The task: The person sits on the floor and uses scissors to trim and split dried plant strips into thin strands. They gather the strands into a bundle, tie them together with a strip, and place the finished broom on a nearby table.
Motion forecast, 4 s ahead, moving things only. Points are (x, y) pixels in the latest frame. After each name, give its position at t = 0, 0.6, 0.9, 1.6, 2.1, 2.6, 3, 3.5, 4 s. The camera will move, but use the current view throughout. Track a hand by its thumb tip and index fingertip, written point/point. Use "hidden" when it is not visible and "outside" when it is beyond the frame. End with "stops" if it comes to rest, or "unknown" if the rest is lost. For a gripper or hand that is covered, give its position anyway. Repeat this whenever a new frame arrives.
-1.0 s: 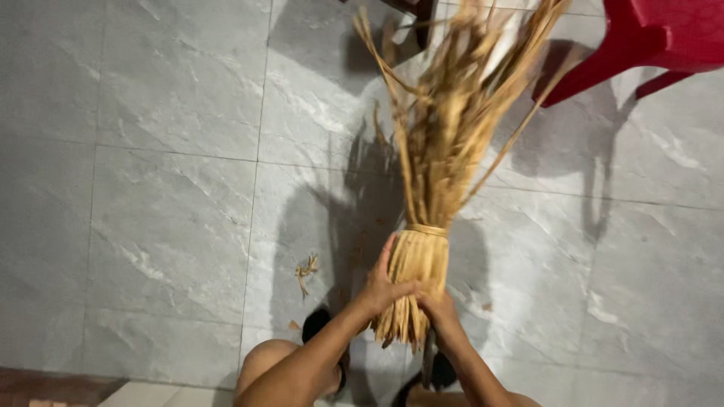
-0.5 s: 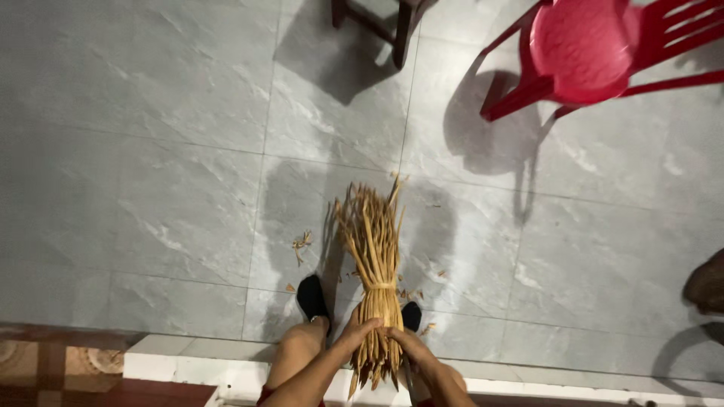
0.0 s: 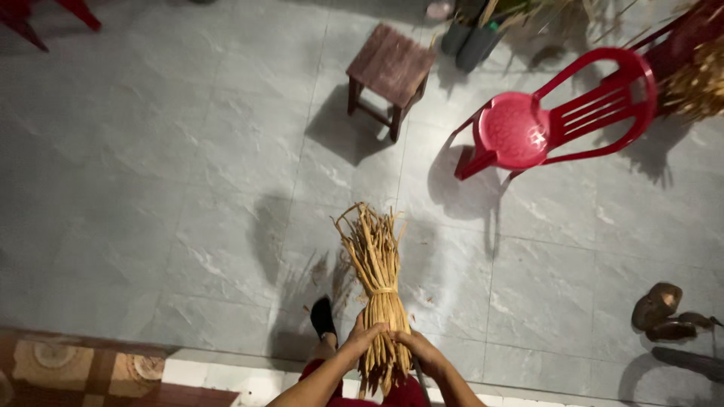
tied bundle of dried plant strips: (379, 285) (403, 231) (445, 219) (475, 111) (442, 3) outside outside outside outside
large metal scissors: (416, 367) (420, 361) (454, 334) (526, 231) (532, 113) (577, 80) (627, 56) outside outside
left hand: (388, 318)/(369, 302) (391, 300)/(399, 289) (433, 270)/(435, 264) (460, 146)/(459, 146) outside outside outside outside outside
right hand: (390, 329)/(382, 333) (395, 300)/(402, 286) (435, 276)/(430, 270) (496, 213)/(509, 181) (506, 122)/(508, 78) (554, 91)/(557, 50) (604, 75)/(607, 30) outside outside

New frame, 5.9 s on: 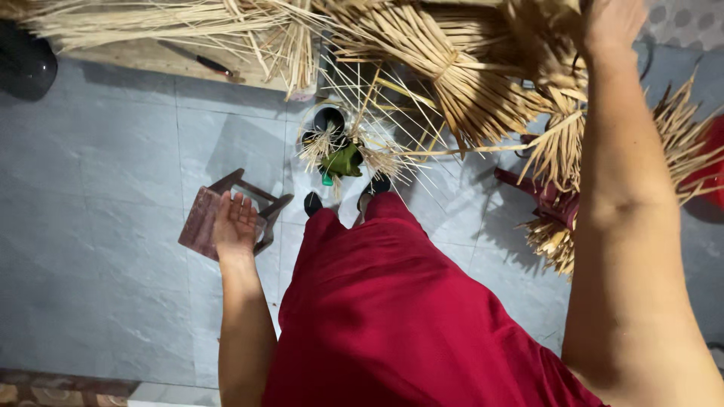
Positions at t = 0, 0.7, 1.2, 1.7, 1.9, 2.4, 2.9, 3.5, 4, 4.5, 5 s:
tied bundle of dried plant strips: (545, 40) (554, 51) hidden hidden hidden hidden hidden hidden hidden hidden hidden
large metal scissors: hidden (470, 152) (311, 212) (281, 237) (283, 240) (305, 220) (282, 211) (256, 148) (250, 89) (254, 55) (255, 50)
left hand: (222, 192)/(227, 186) (258, 187)/(261, 175) (309, 230)/(330, 176) (273, 256)/(304, 226) (272, 256)/(297, 239) (306, 235)/(312, 235) (288, 220)/(293, 210) (256, 155)/(259, 139) (256, 87)/(255, 73) (266, 56)/(262, 38) (267, 61)/(260, 47)
right hand: (559, 20)/outside (465, 92)/(466, 81) (310, 158)/(305, 146) (294, 198)/(298, 190) (285, 202)/(288, 199) (315, 215)/(319, 199) (295, 231)/(297, 206) (256, 194)/(265, 172) (272, 189)/(278, 177) stops

